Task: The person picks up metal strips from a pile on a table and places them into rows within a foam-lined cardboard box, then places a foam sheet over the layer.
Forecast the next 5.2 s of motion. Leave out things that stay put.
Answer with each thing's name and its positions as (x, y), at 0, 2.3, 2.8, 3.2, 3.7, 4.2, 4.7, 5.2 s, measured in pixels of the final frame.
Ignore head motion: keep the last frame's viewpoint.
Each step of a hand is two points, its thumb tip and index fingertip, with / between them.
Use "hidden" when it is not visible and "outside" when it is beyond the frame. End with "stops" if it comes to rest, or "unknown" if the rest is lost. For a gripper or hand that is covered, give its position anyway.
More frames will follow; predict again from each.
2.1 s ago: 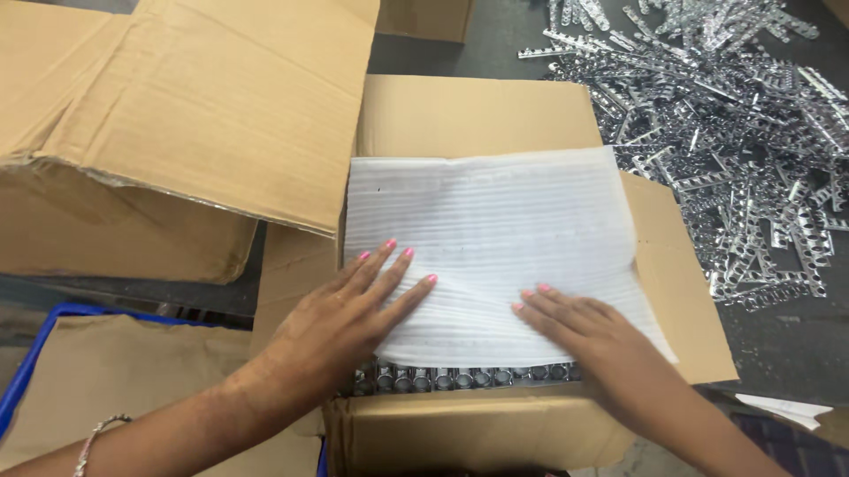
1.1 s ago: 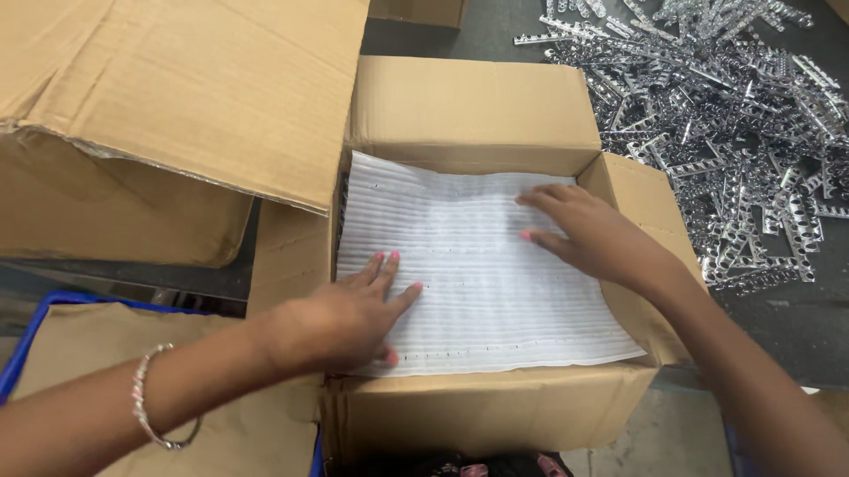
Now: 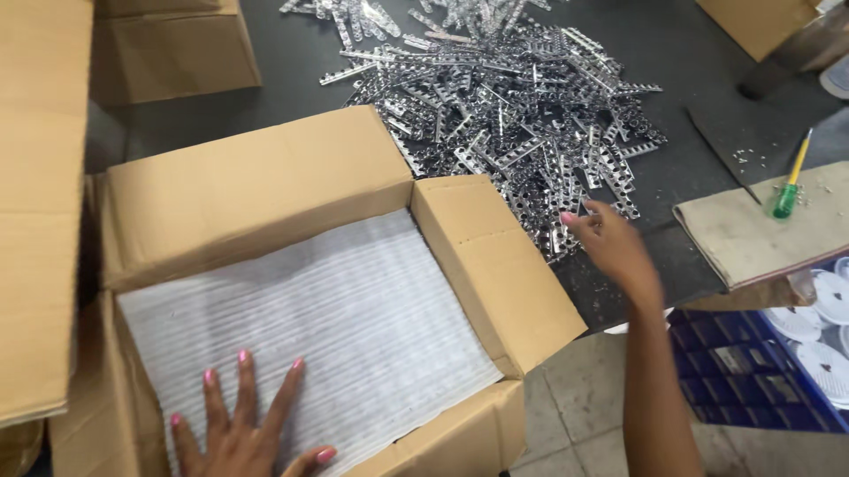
bunch of metal strips: hidden hidden (511, 91) (549, 72) (573, 53) (502, 25) (302, 296) (293, 326)
right hand: (560, 217)/(584, 199) (482, 114)/(493, 70) (493, 114)/(507, 66) (527, 83)/(540, 48) (554, 47)/(571, 15) (474, 44)/outside (285, 369)/(211, 308) (257, 368)/(216, 313)

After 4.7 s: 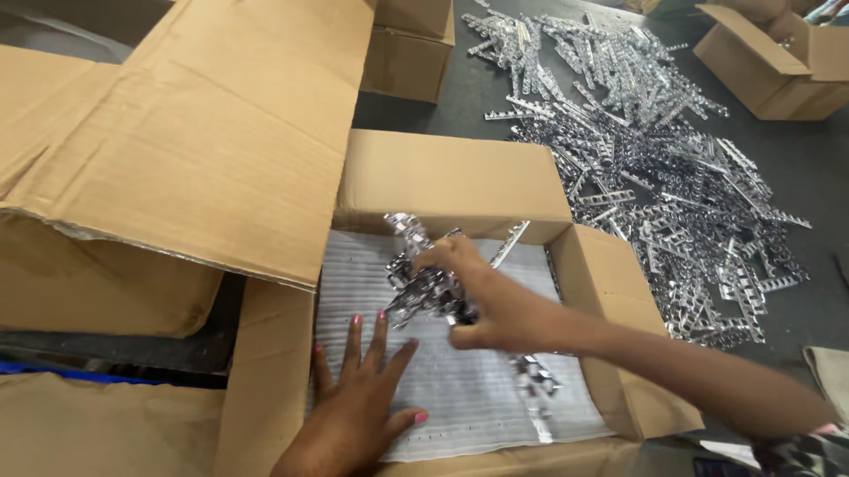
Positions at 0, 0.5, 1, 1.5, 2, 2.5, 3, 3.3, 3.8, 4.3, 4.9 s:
bunch of metal strips: (444, 281) (417, 305) (417, 305) hidden hidden hidden hidden hidden hidden hidden hidden
perforated metal strip: hidden (489, 270) (481, 285) (565, 281) (551, 291) (537, 292) (549, 287) stops
perforated metal strip: hidden hidden (403, 271) (474, 226) (519, 285) (519, 283) (531, 286) stops
left hand: (420, 418)/(405, 344) (394, 363)/(368, 324) (429, 287)/(420, 262) (473, 241)/(462, 240) (525, 265)/(516, 278) (528, 264)/(515, 275) (537, 284)/(521, 264) (514, 285)/(528, 280) (519, 292)/(529, 289) (529, 296)/(536, 290) (465, 296)/(467, 276)
right hand: (455, 335)/(416, 261) (420, 326)/(404, 267) (491, 286)/(486, 273) (566, 277)/(576, 288) (555, 279)/(559, 281) (541, 287)/(550, 285) (551, 369)/(561, 360) (554, 403)/(557, 392) (556, 403)/(559, 395) (571, 406)/(569, 399) (522, 380)/(516, 356)

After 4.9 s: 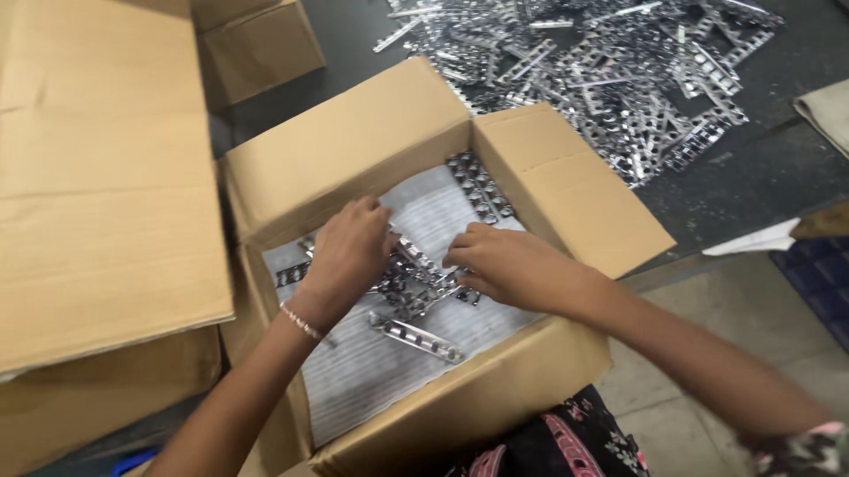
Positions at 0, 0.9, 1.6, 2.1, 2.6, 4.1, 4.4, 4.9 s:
perforated metal strip: (440, 291) (451, 194) (441, 195) stops
perforated metal strip: hidden (308, 267) (322, 259) (344, 265) (405, 242) (421, 217) (428, 215) (411, 210)
perforated metal strip: (419, 260) (419, 260) (397, 243) (397, 244) (430, 200) (438, 202) (440, 203) (422, 203)
left hand: (392, 239)/(386, 221) (312, 269)/(307, 251) (329, 230)/(315, 229) (334, 229)/(333, 229) (386, 215)/(389, 221) (414, 207)/(412, 220) (419, 206)/(416, 216) (339, 259)/(328, 259)
right hand: (461, 286)/(450, 269) (452, 191)/(469, 200) (390, 255)/(412, 241) (402, 263)/(418, 245) (424, 212)/(444, 216) (442, 223)/(441, 210) (444, 220)/(443, 211) (371, 252)/(387, 246)

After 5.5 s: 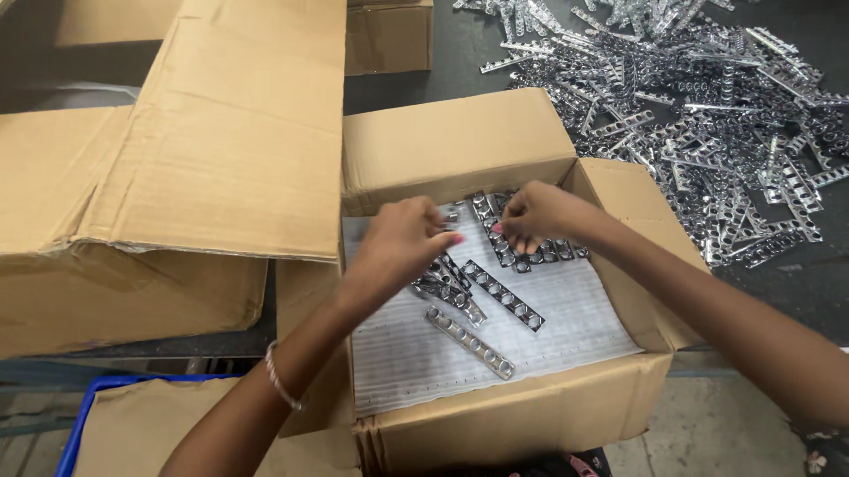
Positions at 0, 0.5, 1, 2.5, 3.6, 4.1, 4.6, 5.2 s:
perforated metal strip: (444, 221) (478, 239) (486, 241) (478, 226) stops
perforated metal strip: (504, 295) (504, 295) (504, 295) (599, 286) (602, 297) stops
perforated metal strip: hidden hidden hidden (464, 251) (465, 250) (494, 245) (624, 224) (597, 280)
perforated metal strip: hidden hidden hidden (460, 258) (454, 252) (494, 247) (646, 237) (581, 278)
left hand: (451, 239)/(428, 245) (483, 227)/(462, 228) (481, 232)/(463, 231) (438, 251)/(441, 248) (453, 237)/(446, 245) (465, 240)/(461, 246) (581, 249)/(569, 253) (559, 286)/(552, 299)
right hand: (500, 225)/(509, 237) (503, 235)/(520, 237) (534, 281)/(544, 267) (596, 287)/(627, 308) (710, 288)/(704, 294) (842, 336)/(823, 350) (593, 240)/(599, 242) (588, 276)/(595, 278)

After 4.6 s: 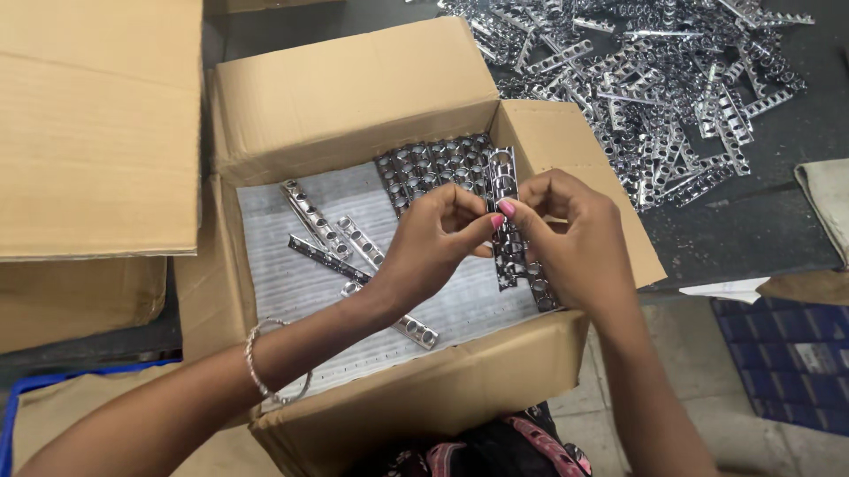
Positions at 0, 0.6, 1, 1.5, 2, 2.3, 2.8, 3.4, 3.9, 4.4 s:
perforated metal strip: (505, 205) (519, 262) (524, 261) (511, 269) stops
perforated metal strip: (503, 238) (491, 271) (493, 272) stops
perforated metal strip: (365, 246) (365, 246) (365, 246) (365, 246) (357, 254) (367, 256) (466, 271) (475, 267) (485, 291) (485, 291)
perforated metal strip: (329, 260) (329, 260) (329, 260) (329, 260) (336, 278) (360, 252) (452, 279) (440, 289) (452, 283) (460, 304)
left hand: (494, 219)/(485, 223) (485, 255)/(479, 270) (482, 254)/(472, 271) (464, 250)/(439, 260) (319, 268)/(323, 262) (323, 267)/(320, 265) (443, 260)/(433, 276) (434, 267)/(422, 290) (447, 267)/(433, 279) (413, 247)/(388, 266)
right hand: (506, 208)/(515, 209) (513, 244)/(522, 244) (511, 249)/(521, 247) (489, 251)/(505, 250) (371, 266)/(390, 264) (369, 267)/(393, 276) (463, 288)/(487, 294) (462, 281)/(487, 292) (518, 258)/(541, 284) (554, 259)/(554, 275)

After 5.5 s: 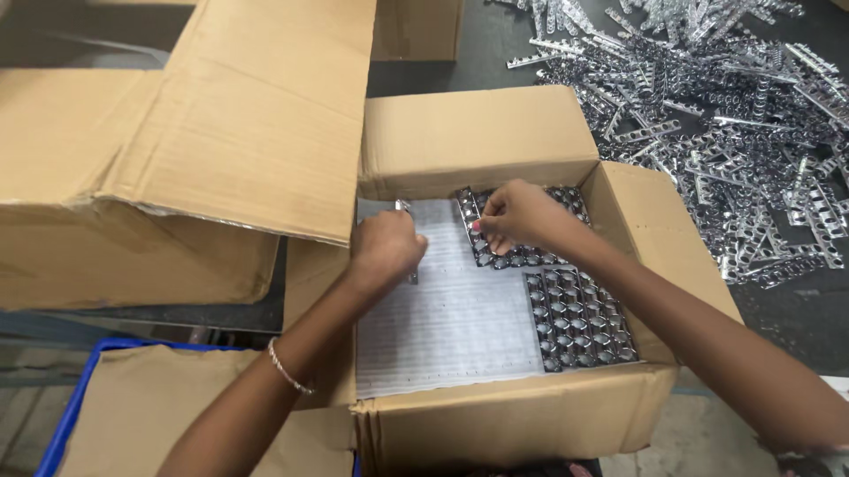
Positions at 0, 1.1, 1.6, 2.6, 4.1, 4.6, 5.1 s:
perforated metal strip: (407, 238) (438, 228) (370, 248) (355, 250) stops
perforated metal strip: (406, 242) (405, 210) (411, 349) (407, 246) (350, 258) stops
left hand: (417, 239)/(402, 244) (412, 229)/(409, 247) (394, 376)/(417, 390) (354, 310)/(317, 272) (334, 316)/(318, 289) unknown
right hand: (474, 226)/(488, 237) (435, 221)/(445, 237) (373, 239)/(379, 252) (420, 284)/(407, 270) (706, 164)/(720, 170) (662, 139)/(691, 171) (670, 160)/(719, 129)

